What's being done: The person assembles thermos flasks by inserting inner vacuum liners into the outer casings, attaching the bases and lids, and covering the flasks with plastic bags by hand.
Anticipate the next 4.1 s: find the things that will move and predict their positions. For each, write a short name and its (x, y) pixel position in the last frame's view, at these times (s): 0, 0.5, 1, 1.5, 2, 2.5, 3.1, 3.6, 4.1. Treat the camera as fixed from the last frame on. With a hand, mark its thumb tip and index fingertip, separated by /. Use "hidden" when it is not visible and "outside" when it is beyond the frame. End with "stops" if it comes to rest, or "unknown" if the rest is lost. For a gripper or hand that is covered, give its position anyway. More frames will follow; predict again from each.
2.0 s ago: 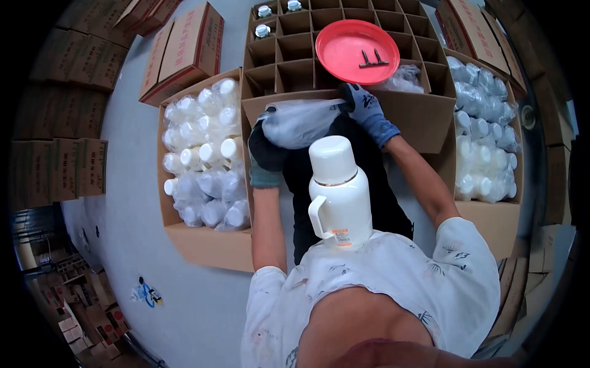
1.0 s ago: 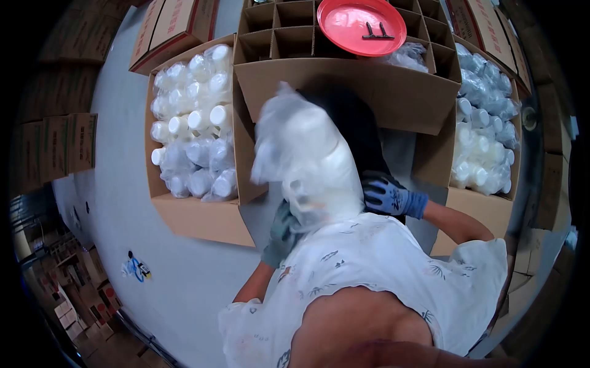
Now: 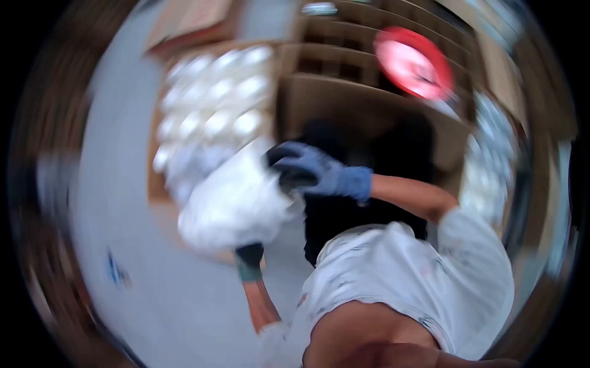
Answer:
cream thermos flask: (235, 201) (456, 143) (520, 148) (514, 159) (523, 190) (520, 214) (501, 205) (497, 215) (499, 213)
clear plastic bag: (238, 198) (451, 143) (518, 150) (513, 160) (521, 190) (521, 215) (502, 207) (499, 215) (502, 214)
light gray thermos flask: (513, 193) (513, 193) (500, 214) (498, 212) (526, 236) (509, 205) (419, 166) (415, 161) (428, 212)
round gray thermos base: hidden hidden hidden hidden hidden hidden (425, 106) (419, 104) (428, 173)
light gray cup lid: hidden (535, 217) (503, 215) (502, 213) (528, 244) (521, 228) (458, 228) (460, 217) hidden
left hand: (244, 234)/(248, 217) (408, 161)/(409, 146) (490, 150)/(494, 149) (488, 157)/(490, 154) (509, 186)/(507, 191) (515, 176)/(511, 178) (451, 113)/(446, 112) (440, 111)/(436, 112) (406, 133)/(416, 144)
right hand: (288, 189)/(279, 172) (486, 183)/(490, 171) (492, 215)/(490, 217) (489, 209)/(487, 212) (517, 243)/(517, 245) (497, 220)/(499, 220) (497, 209)/(498, 210) (495, 211)/(491, 214) (465, 213)/(483, 191)

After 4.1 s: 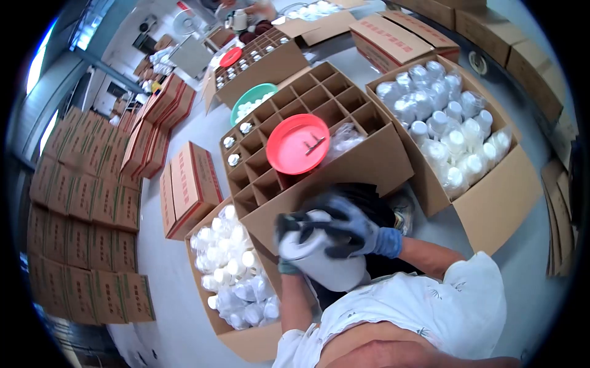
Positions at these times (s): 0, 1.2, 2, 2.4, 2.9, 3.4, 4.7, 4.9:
light gray thermos flask: (327, 259) (313, 244) (323, 245) (328, 247) (328, 247) (328, 247) (328, 247) (321, 265)
round gray thermos base: (302, 236) (296, 224) (295, 222) (276, 198) (242, 195) (287, 141) (294, 142) (294, 142)
silver glass vacuum liner: hidden hidden hidden hidden hidden hidden (264, 220) (273, 262)
light gray cup lid: hidden hidden hidden hidden hidden hidden (326, 273) (340, 259)
left hand: (280, 222)/(293, 222) (262, 231)/(269, 219) (263, 236)/(270, 224) (278, 218)/(265, 191) (252, 207)/(247, 195) (249, 189)/(234, 182) (254, 226)/(237, 205) (277, 267)/(266, 255)
right hand: (336, 245)/(322, 222) (408, 82)/(398, 79) (322, 207)/(311, 198) (263, 184)/(258, 168) (258, 197)/(240, 185) (271, 141)/(271, 130) (310, 209)/(301, 198) (350, 252)/(339, 231)

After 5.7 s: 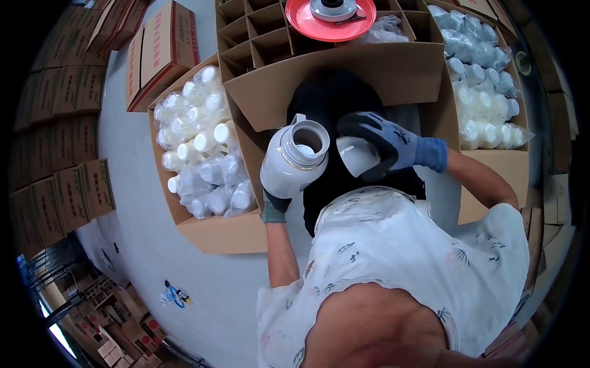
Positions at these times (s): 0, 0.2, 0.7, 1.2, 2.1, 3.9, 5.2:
light gray thermos flask: (293, 160) (292, 160) (281, 144) (287, 153) (286, 159) (325, 132) (368, 164)
round gray thermos base: (333, 6) (333, 6) (333, 6) (333, 6) (333, 6) (303, 26) (400, 146)
silver glass vacuum liner: (305, 150) (309, 139) (285, 113) (290, 136) (313, 139) (324, 117) hidden
light gray cup lid: (357, 155) (350, 171) (350, 171) (350, 171) (348, 168) (341, 178) (326, 192)
left hand: (294, 176)/(279, 157) (288, 174)/(273, 153) (299, 172)/(284, 154) (294, 169)/(280, 152) (285, 167)/(276, 151) (310, 49)/(295, 13) (335, 146)/(340, 137)
right hand: (363, 170)/(339, 122) (319, 169)/(288, 118) (272, 142)/(258, 87) (286, 173)/(261, 101) (355, 181)/(345, 149) (302, 24)/(290, 19) (403, 151)/(407, 136)

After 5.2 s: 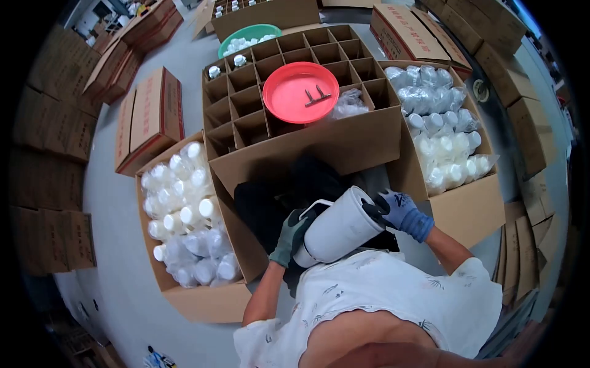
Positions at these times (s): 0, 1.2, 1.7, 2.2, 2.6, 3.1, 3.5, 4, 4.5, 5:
light gray thermos flask: (339, 228) (322, 185) (275, 197) (272, 198) (273, 202) (273, 181) (300, 208) (328, 215) stops
round gray thermos base: (368, 208) (349, 155) (285, 168) (278, 176) (281, 180) (300, 160) hidden hidden hidden hidden
light gray cup lid: (305, 257) (285, 230) (258, 240) (256, 238) (255, 241) (264, 205) (275, 162) (313, 173) stops
two-pronged metal wrench: (317, 98) (317, 98) (314, 99) (292, 107) (281, 179) (295, 126) (303, 96) stops
clear plastic bag: hidden hidden hidden hidden hidden hidden hidden (346, 106) (366, 93) (356, 92)
bunch of clear plastic bags: (349, 105) (349, 105) (349, 105) (349, 105) (349, 105) (349, 105) (349, 105) (340, 110) (357, 99) (362, 101)
left hand: (310, 217)/(314, 208) (287, 179)/(288, 166) (239, 200)/(244, 192) (239, 201)/(246, 191) (242, 203)/(246, 193) (240, 189)/(242, 178) (301, 192)/(306, 178) (318, 205)/(320, 190) (261, 175)/(255, 155) (354, 91)/(355, 92)
right hand: (369, 212)/(372, 198) (349, 144)/(338, 129) (315, 105)/(312, 93) (293, 106)/(289, 110) (291, 172)/(270, 167) (306, 152)/(298, 152) (325, 79)/(327, 74) (353, 98)/(353, 86) (383, 58)/(381, 56) (387, 113)/(400, 99)

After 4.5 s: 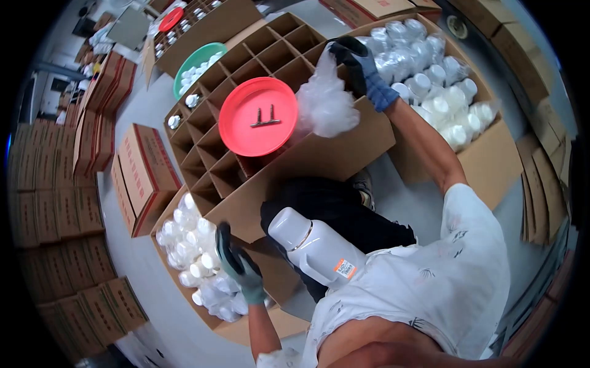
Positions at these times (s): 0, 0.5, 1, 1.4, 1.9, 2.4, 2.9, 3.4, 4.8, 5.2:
light gray thermos flask: (319, 248) (319, 248) (319, 248) (319, 248) (319, 248) (327, 246) (311, 267) (253, 276) (215, 287) (226, 282)
clear plastic bag: (326, 99) (315, 103) (283, 156) (313, 197) (303, 218) (320, 238) (307, 268) (250, 277) (213, 285) (224, 282)
bunch of clear plastic bags: (318, 112) (326, 111) (318, 105) (324, 119) (324, 119) (324, 119) (324, 119) (328, 92) hidden hidden
small crumpled plastic bag: hidden (405, 207) (405, 207) (405, 207) (405, 207) (405, 207) (410, 194) (325, 128) hidden hidden
left hand: (243, 244)/(229, 226) (311, 105)/(313, 103) (254, 179)/(252, 167) (284, 253)/(278, 242) (305, 274)/(284, 257) (314, 298)/(308, 288) (294, 286)/(294, 281) (275, 304)/(272, 298) (210, 289)/(202, 295) (199, 302)/(202, 303)
right hand: (331, 49)/(329, 47) (358, 118)/(369, 93) (320, 140)/(318, 115) (345, 192)/(342, 168) (357, 247)/(349, 239) (392, 255)/(386, 250) (400, 203)/(400, 197) (314, 117)/(314, 112) (309, 111)/(312, 98) (306, 111)/(306, 102)

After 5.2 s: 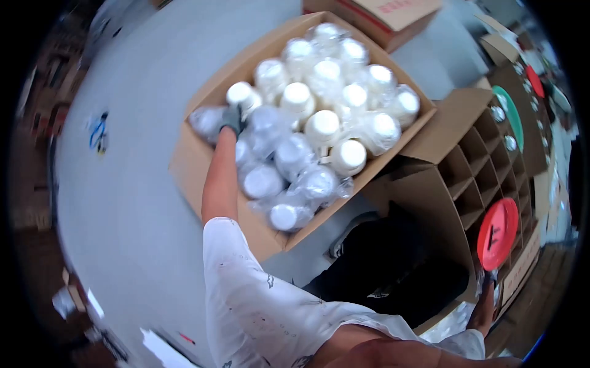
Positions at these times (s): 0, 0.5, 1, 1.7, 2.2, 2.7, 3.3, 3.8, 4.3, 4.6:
bunch of clear plastic bags: hidden (482, 279) (482, 279) (482, 279) (480, 281) (475, 258) (483, 286) (487, 289) stops
cream thermos flask: (242, 98) (247, 83) (437, 303) (426, 329) (427, 327) (427, 325) (423, 322) stops
round cream thermos base: hidden hidden (478, 284) (456, 320) (456, 319) (458, 317) (454, 315) (456, 320) (504, 288) (501, 253)
left hand: (237, 101)/(236, 105) (244, 95)/(248, 94) (413, 298)/(429, 288) (453, 307)/(458, 298) (457, 320)/(460, 305) (460, 318)/(463, 301) (458, 314)/(463, 291) (451, 317)/(458, 305) (491, 298)/(495, 269) (491, 276)/(492, 254)
right hand: (484, 267)/(487, 263) (497, 292)/(502, 290) (478, 305)/(487, 291) (454, 332)/(462, 325) (492, 300)/(504, 302) (482, 263)/(482, 269) (494, 288)/(500, 283) (453, 335)/(462, 325) (490, 311)/(517, 296) (492, 265)/(509, 247)

